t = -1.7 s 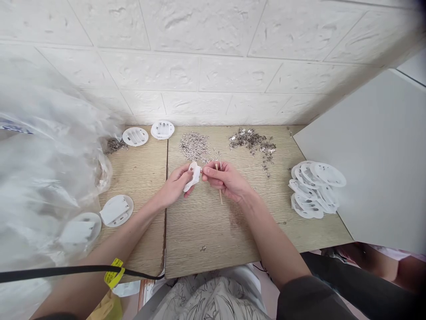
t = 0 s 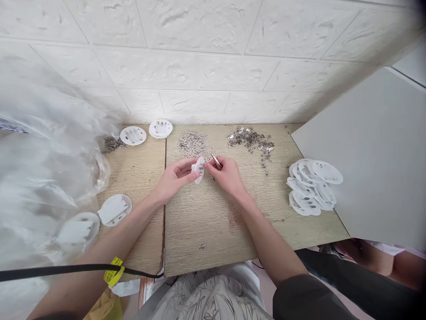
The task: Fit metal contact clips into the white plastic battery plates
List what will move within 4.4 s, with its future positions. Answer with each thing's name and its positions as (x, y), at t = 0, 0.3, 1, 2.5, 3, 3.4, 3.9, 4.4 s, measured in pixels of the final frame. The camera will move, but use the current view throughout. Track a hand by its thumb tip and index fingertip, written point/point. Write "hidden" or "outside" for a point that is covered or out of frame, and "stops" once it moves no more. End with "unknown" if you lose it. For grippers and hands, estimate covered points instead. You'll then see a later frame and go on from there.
metal tweezers: (216, 162) (216, 162) (210, 165) stops
left hand: (200, 174)/(201, 160) (199, 174)/(200, 160) (202, 177)/(200, 162) (193, 162)/(196, 159) (193, 161)/(197, 159) (197, 170)/(197, 161) (199, 171)/(198, 162) (193, 162)/(196, 158)

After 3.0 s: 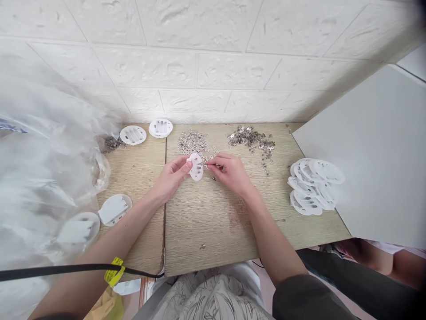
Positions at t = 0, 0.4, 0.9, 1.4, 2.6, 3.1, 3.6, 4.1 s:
left hand: (193, 161)/(197, 158) (197, 170)/(197, 160) (199, 171)/(199, 161) (193, 162)/(196, 157) (196, 167)/(195, 159) (189, 160)/(195, 158) (187, 156)/(196, 158) (193, 166)/(196, 159)

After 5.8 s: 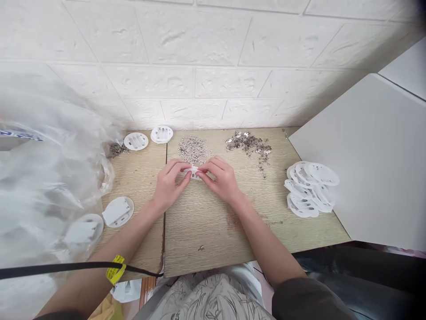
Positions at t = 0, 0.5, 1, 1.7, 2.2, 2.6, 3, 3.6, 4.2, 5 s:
white plastic battery plate: (194, 172) (195, 200) (193, 213) (196, 212) (210, 203) (214, 200) (219, 206) (226, 211) (280, 205) (286, 204)
white plastic battery plate: (118, 212) (118, 212) (118, 212) (118, 212) (118, 212) (118, 212) (118, 212) (118, 212) (117, 210) (138, 206)
thin wooden stick: hidden (248, 171) (258, 178) hidden hidden hidden hidden hidden hidden hidden
left hand: (190, 173)/(192, 169) (192, 189)/(194, 189) (187, 203)/(190, 204) (184, 201)/(191, 206) (199, 188)/(201, 187) (197, 193)/(201, 192) (204, 199)/(209, 197) (210, 206)/(212, 199) (138, 210)/(132, 197) (143, 208)/(150, 194)
right hand: (197, 172)/(198, 174) (241, 167)/(246, 158) (257, 172)/(259, 165) (250, 178)/(251, 174) (244, 192)/(238, 201) (219, 212)/(218, 204) (227, 211)/(222, 209) (234, 207)/(232, 208) (294, 207)/(289, 204) (290, 213)/(274, 202)

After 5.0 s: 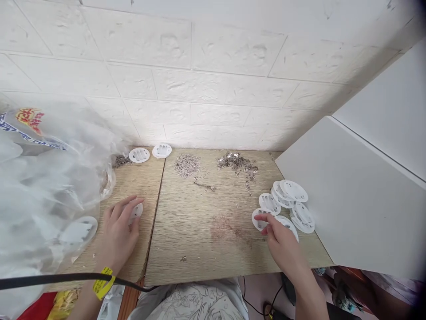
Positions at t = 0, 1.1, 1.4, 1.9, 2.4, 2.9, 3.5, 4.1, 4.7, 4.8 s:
white plastic battery plate: (132, 212) (182, 180) (182, 179) (183, 177) (189, 176) (189, 178) (192, 179) (197, 184) (195, 175) (195, 175)
thin wooden stick: hidden (225, 171) (221, 170) (210, 175) (204, 181) (201, 184) (205, 181) (210, 177) (214, 173) (215, 173)
left hand: (136, 213)/(144, 201) (179, 169)/(185, 168) (181, 170)/(186, 169) (178, 168)/(183, 167) (184, 173)/(186, 168) (185, 174)/(187, 170) (190, 182)/(190, 172) (198, 193)/(199, 181) (188, 176)/(186, 175) (189, 176)/(187, 177)
right hand: (270, 229)/(256, 219) (221, 169)/(218, 170) (220, 168)/(217, 169) (207, 173)/(209, 175) (198, 180)/(196, 181) (200, 183)/(194, 185) (198, 181)/(198, 181) (201, 180)/(203, 178) (205, 175)/(205, 174) (206, 174)/(206, 173)

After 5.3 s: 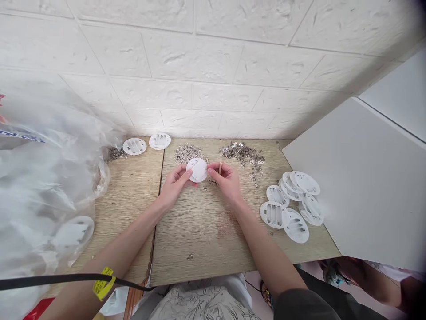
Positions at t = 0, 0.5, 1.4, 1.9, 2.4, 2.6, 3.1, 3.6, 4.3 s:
thin wooden stick: (220, 169) (217, 172) (219, 173) (214, 175) (214, 175) (214, 176) (212, 176) (216, 175) hidden
left hand: (194, 170)/(195, 169) (197, 178)/(196, 168) (200, 179)/(200, 169) (201, 180)/(200, 171) stops

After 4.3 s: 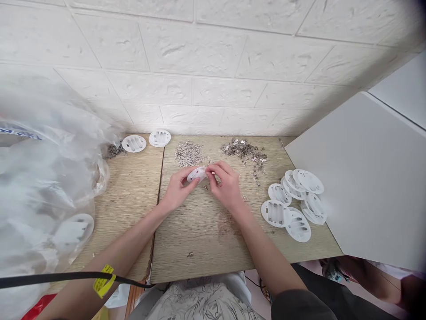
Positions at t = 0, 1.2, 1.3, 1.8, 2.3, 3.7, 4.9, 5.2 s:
left hand: (201, 178)/(204, 168) (199, 175)/(201, 166) (200, 176)/(202, 167) (201, 177)/(203, 173) (199, 175)/(199, 173) (200, 176)/(201, 174) (192, 178)/(202, 170) (197, 180)/(203, 163)

